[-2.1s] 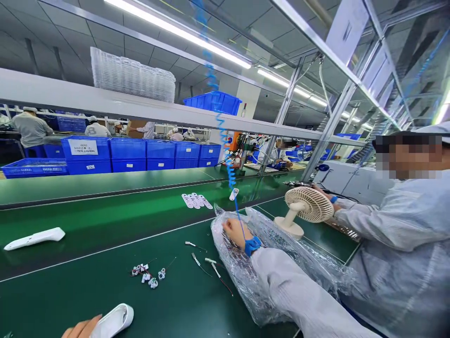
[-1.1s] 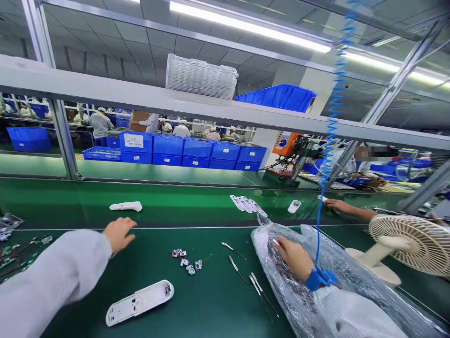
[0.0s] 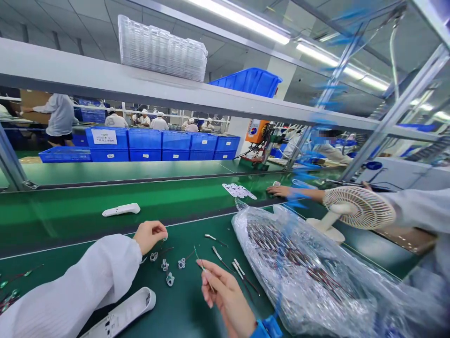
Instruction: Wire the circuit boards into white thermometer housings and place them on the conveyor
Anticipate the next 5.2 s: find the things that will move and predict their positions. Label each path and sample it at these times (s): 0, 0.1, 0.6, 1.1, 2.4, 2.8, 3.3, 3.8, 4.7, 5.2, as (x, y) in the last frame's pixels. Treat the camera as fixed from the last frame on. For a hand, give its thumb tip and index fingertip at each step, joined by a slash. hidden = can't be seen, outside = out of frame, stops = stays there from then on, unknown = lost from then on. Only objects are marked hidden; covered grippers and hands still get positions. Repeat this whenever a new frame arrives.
white thermometer housing: (122, 210) (122, 210) (122, 210) (122, 210) (122, 210) (122, 210) (122, 210) (122, 210) (122, 210) (211, 192)
small gray plastic holder with red wire: (164, 235) (167, 234) (171, 274) (167, 287) (150, 332) outside outside outside (163, 271) (152, 290)
metal sensor probe with wires: (207, 279) (202, 280) (183, 293) (174, 294) outside outside outside (160, 306) (156, 266) (141, 290)
left hand: (169, 232)/(168, 234) (169, 229)/(169, 231) (181, 275)/(179, 279) (172, 284)/(169, 280) (151, 322)/(162, 307) (155, 331)/(163, 308) outside/(159, 324) (164, 328)/(174, 332) (164, 263)/(167, 276) unknown
right hand: (203, 266)/(198, 263) (197, 266)/(190, 271) (172, 282)/(167, 276) (168, 286)/(159, 275) outside outside outside outside (157, 276)/(146, 263) (215, 189)/(214, 187)

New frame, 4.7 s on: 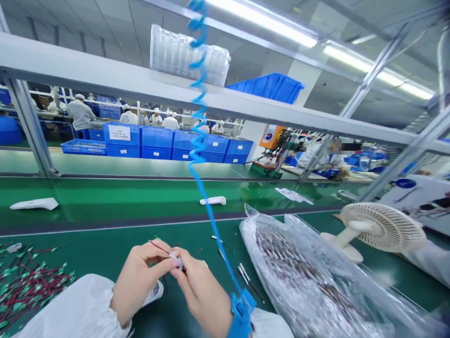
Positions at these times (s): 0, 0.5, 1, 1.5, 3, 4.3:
white thermometer housing: (213, 201) (222, 195) (173, 218) (98, 323) outside (172, 198)
small gray plastic holder with red wire: (176, 262) (166, 277) (151, 298) (127, 332) outside hidden
metal sensor probe with wires: (171, 256) (160, 275) (142, 302) outside outside hidden
right hand: (172, 265)/(161, 253) (225, 191)/(225, 189) (190, 226)/(188, 219) (128, 333)/(123, 329) outside unknown

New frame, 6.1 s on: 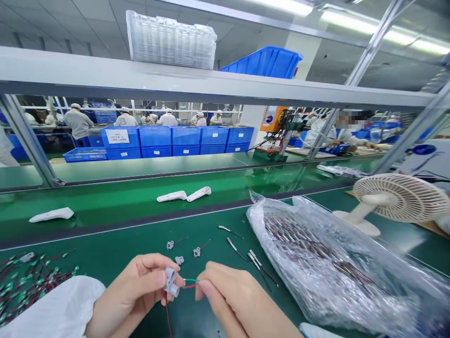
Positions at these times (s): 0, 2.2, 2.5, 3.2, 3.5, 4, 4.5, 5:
white thermometer housing: (172, 196) (172, 196) (172, 196) (172, 196) (172, 196) (224, 177) (167, 234) hidden
small gray plastic holder with red wire: (171, 283) outside (216, 320) (205, 292) (190, 243) (182, 258) (168, 283) (146, 322)
metal sensor probe with wires: (199, 285) outside (203, 318) (198, 290) hidden hidden hidden outside
left hand: (169, 270)/(176, 265) outside (222, 329)/(226, 314) (203, 292)/(210, 288) (190, 227)/(190, 240) unknown

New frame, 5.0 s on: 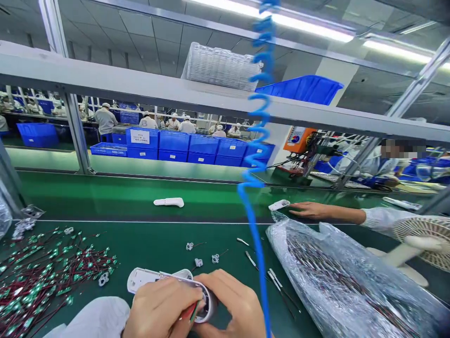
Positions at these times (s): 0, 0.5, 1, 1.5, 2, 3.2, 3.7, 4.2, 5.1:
white thermometer housing: (190, 290) (192, 309) (199, 327) (197, 316) (164, 216) (171, 203) stops
white thermometer housing: (169, 202) (169, 202) (169, 202) (169, 202) (169, 202) (169, 202) (169, 202) (240, 205) (194, 236)
small gray plastic holder with red wire: (202, 302) (199, 321) (198, 322) (200, 319) hidden hidden hidden hidden hidden
metal sensor probe with wires: (193, 312) (192, 324) (190, 336) (194, 334) hidden hidden hidden hidden hidden
small gray plastic holder with red wire: (189, 246) (189, 246) (189, 246) (189, 246) (189, 246) (193, 240) (214, 226) hidden hidden
metal sensor probe with wires: (243, 242) (243, 242) (243, 242) (243, 242) (243, 243) (233, 247) (240, 249) (240, 250) (240, 246)
left hand: (203, 301)/(206, 301) (197, 314)/outside (192, 303)/(192, 337) (187, 302)/(196, 297) (181, 211)/(173, 218) (192, 244)/(196, 250) (217, 222)/(215, 215) (236, 201)/(235, 199) (199, 244)/(202, 235)
right hand: (200, 310)/(190, 293) (201, 323)/(190, 300) (192, 318)/(186, 305) (195, 314)/(188, 306) (248, 242)/(239, 237) (234, 245)/(235, 240) (237, 237)/(236, 242) (239, 238)/(236, 246) (239, 235)/(234, 238)

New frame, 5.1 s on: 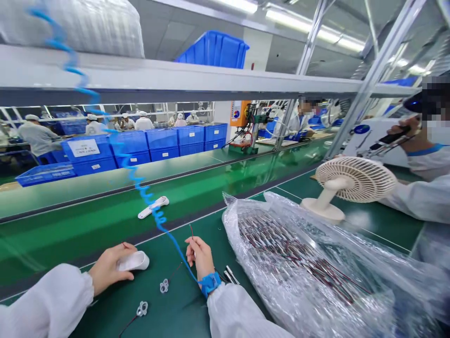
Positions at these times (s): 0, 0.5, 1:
white thermometer housing: (131, 262) (113, 268) (113, 268)
metal sensor probe with wires: (193, 246) (167, 300) hidden
left hand: (139, 270)/(144, 255) (72, 279)/(90, 262) unknown
right hand: (189, 235)/(185, 240) (158, 274)/(154, 289) unknown

